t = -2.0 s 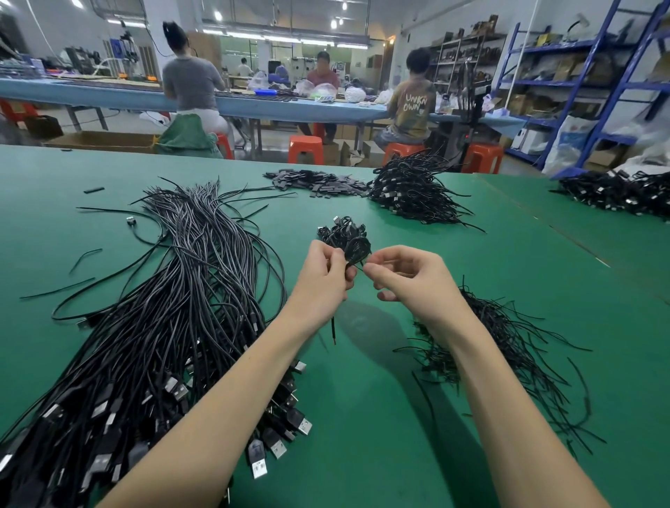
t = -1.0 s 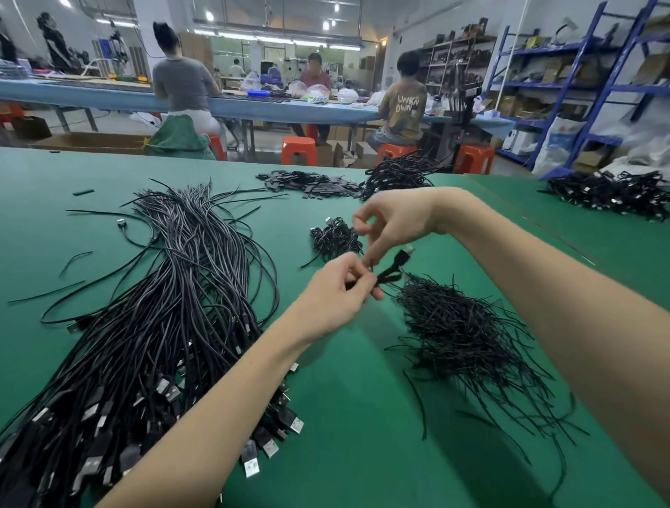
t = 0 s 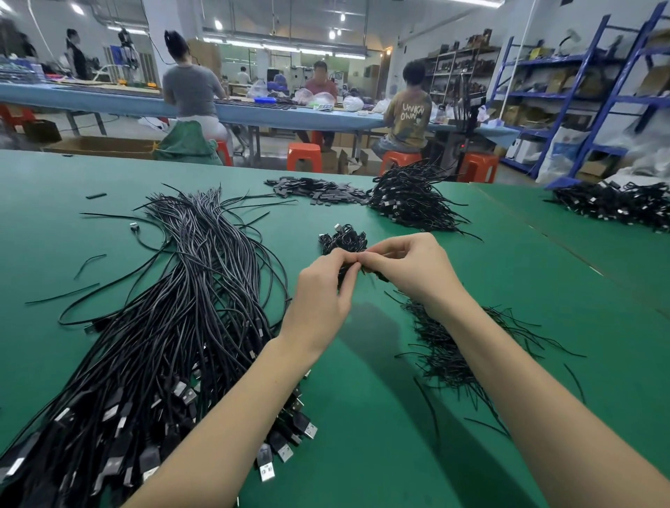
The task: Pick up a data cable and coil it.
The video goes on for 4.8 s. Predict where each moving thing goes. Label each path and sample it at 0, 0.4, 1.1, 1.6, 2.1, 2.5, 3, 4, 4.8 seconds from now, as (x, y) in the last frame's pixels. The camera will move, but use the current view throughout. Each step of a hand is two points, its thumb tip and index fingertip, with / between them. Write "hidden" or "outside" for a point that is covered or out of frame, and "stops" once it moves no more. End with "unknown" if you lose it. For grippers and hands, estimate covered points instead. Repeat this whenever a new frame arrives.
black USB data cable: (347, 270) (336, 270) (336, 276) (343, 280) (335, 277) (336, 280) (340, 283) (345, 283) (343, 291)
black twist tie: (358, 260) (346, 258) (349, 262) (356, 267) (347, 264) (347, 270) (356, 270) (359, 273) (358, 283)
left hand: (355, 264)/(359, 260) (344, 253)/(346, 259) (348, 261)/(345, 257) (357, 271)/(352, 268) (346, 266)/(344, 268) (349, 271)/(349, 273) (354, 268)/(347, 267) (361, 272)/(345, 263) (358, 276)/(350, 273)
right hand: (359, 252)/(361, 260) (350, 258)/(351, 258) (350, 264)/(350, 262) (357, 267)/(360, 273) (348, 272)/(352, 259) (348, 276)/(350, 270) (354, 270)/(353, 277) (357, 279)/(358, 283) (362, 280)/(353, 293)

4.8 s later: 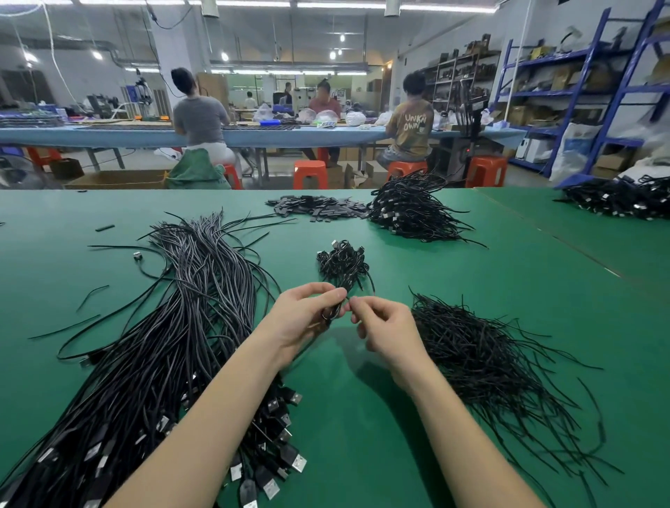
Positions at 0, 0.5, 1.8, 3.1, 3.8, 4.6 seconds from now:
black USB data cable: (333, 310) (351, 261) hidden hidden hidden hidden
black USB data cable: hidden hidden hidden (345, 287) (322, 301) (317, 299)
left hand: (347, 294)/(339, 291) (351, 250)/(344, 242) (311, 296)/(315, 314) (349, 261)/(368, 294) (299, 237)/(321, 247) (297, 251)/(337, 253)
right hand: (352, 298)/(344, 311) (338, 322)/(344, 339) (277, 357)/(289, 374) (318, 352)/(310, 324) (359, 337)/(350, 326) (321, 362)/(314, 379)

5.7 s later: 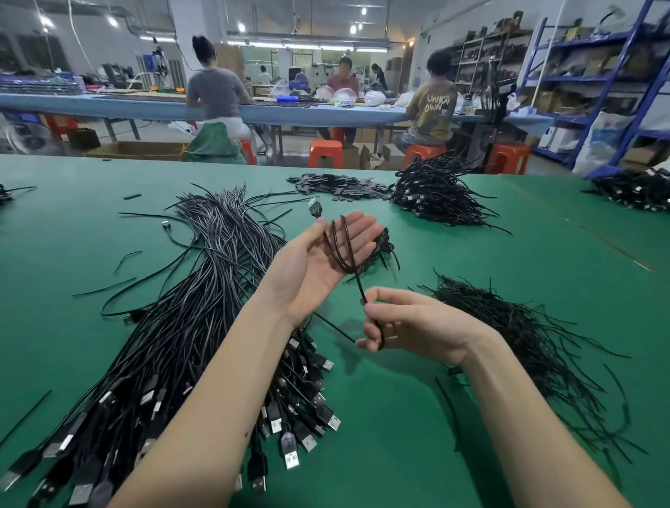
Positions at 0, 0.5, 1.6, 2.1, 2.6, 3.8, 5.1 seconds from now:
black USB data cable: (345, 257) (360, 299) (356, 266) (350, 262) (352, 257) (380, 259) (362, 277)
left hand: (327, 218)/(370, 219) (370, 269)/(387, 307) (342, 238)/(337, 255) (328, 234)/(341, 250) (346, 236)/(357, 258) (373, 274)/(386, 281) (365, 271)/(364, 276)
right hand: (358, 314)/(363, 315) (400, 271)/(389, 256) (375, 271)/(376, 271) (353, 301)/(360, 311) (351, 302)/(351, 305) (367, 256)/(368, 247) (419, 357)/(428, 360)

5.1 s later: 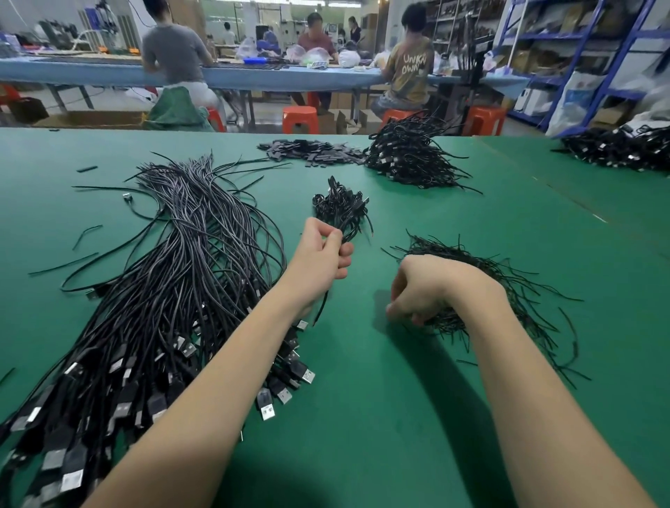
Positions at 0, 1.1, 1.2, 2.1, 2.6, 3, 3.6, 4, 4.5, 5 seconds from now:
black USB data cable: (333, 239) (342, 250) (342, 249) (354, 239) (354, 246) (334, 244) (342, 245) (335, 241) (329, 225) (340, 226)
black twist tie: hidden (347, 235) (347, 235) (357, 246) (352, 232) (345, 243) (346, 238) (346, 234) (342, 218) (350, 220)
left hand: (335, 232)/(334, 237) (341, 234)/(339, 238) (338, 232)/(337, 236) (355, 229)/(344, 239) (357, 246)/(345, 246) (344, 250)/(337, 246) (345, 244)/(342, 239) (342, 231)/(335, 231) (335, 217)/(331, 209) (344, 220)/(340, 211)
right hand: (390, 312)/(399, 315) (359, 231)/(347, 230) (359, 231)/(346, 231) (361, 247)/(353, 245) (352, 229)/(350, 237) (349, 247)/(349, 246) (348, 237)/(349, 242) (348, 237)/(352, 239) (356, 230)/(356, 205) (353, 222)/(356, 225)

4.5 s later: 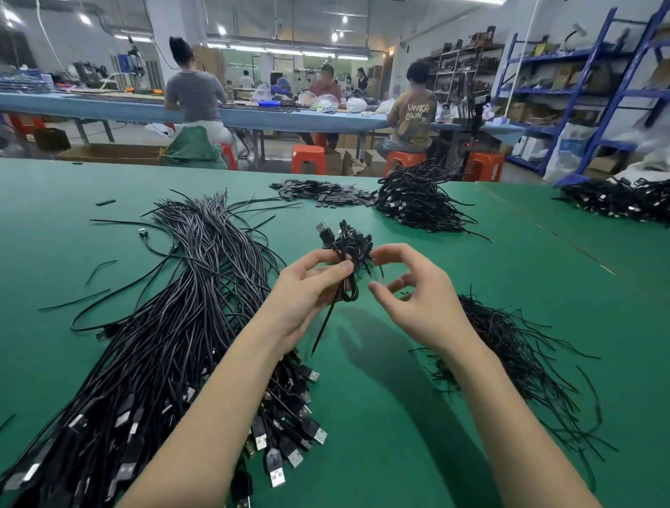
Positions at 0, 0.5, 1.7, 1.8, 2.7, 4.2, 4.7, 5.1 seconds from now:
black USB data cable: (345, 274) (356, 275) (344, 279) (346, 282) (349, 290) hidden hidden hidden
black twist tie: (358, 268) (366, 270) (358, 273) (360, 277) (362, 286) hidden hidden hidden
left hand: (352, 267)/(348, 259) (360, 270)/(356, 261) (352, 271)/(350, 263) (354, 272)/(352, 264) (357, 282)/(357, 279) (358, 277)/(344, 299) (328, 304)/(314, 313) (321, 275)/(316, 317)
right hand: (371, 280)/(372, 256) (369, 272)/(372, 276) (354, 289)/(361, 271) (360, 283)/(364, 277) (368, 285)/(367, 295) (353, 313)/(345, 330) (326, 333)/(329, 343) (292, 355)/(300, 356)

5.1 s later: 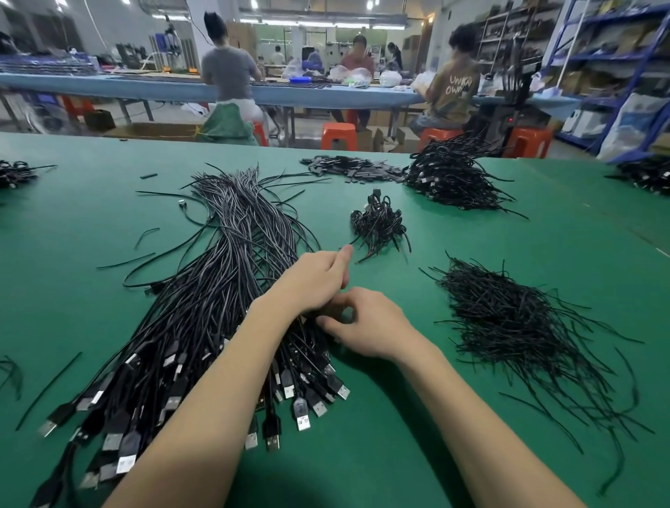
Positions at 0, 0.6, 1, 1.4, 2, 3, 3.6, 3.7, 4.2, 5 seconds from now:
black USB data cable: (327, 319) (375, 263) (369, 281) (375, 258) (385, 273) (384, 267) (364, 240) (359, 243) (376, 257) (386, 256)
left hand: (348, 245)/(342, 285) (362, 259)/(366, 276) (385, 246)/(396, 276) (355, 210)/(381, 213) (377, 218)/(407, 250) (385, 240)/(401, 271) (358, 198)/(398, 204) (355, 199)/(381, 211) (384, 230)/(401, 264) (372, 215)/(368, 236)
right hand: (319, 319)/(326, 321) (399, 251)/(390, 270) (408, 254)/(389, 257) (385, 286)/(382, 311) (435, 239)/(433, 240) (394, 224)/(394, 232) (376, 282)/(393, 298) (376, 271)/(399, 284) (413, 229)/(402, 220) (405, 239)/(391, 239)

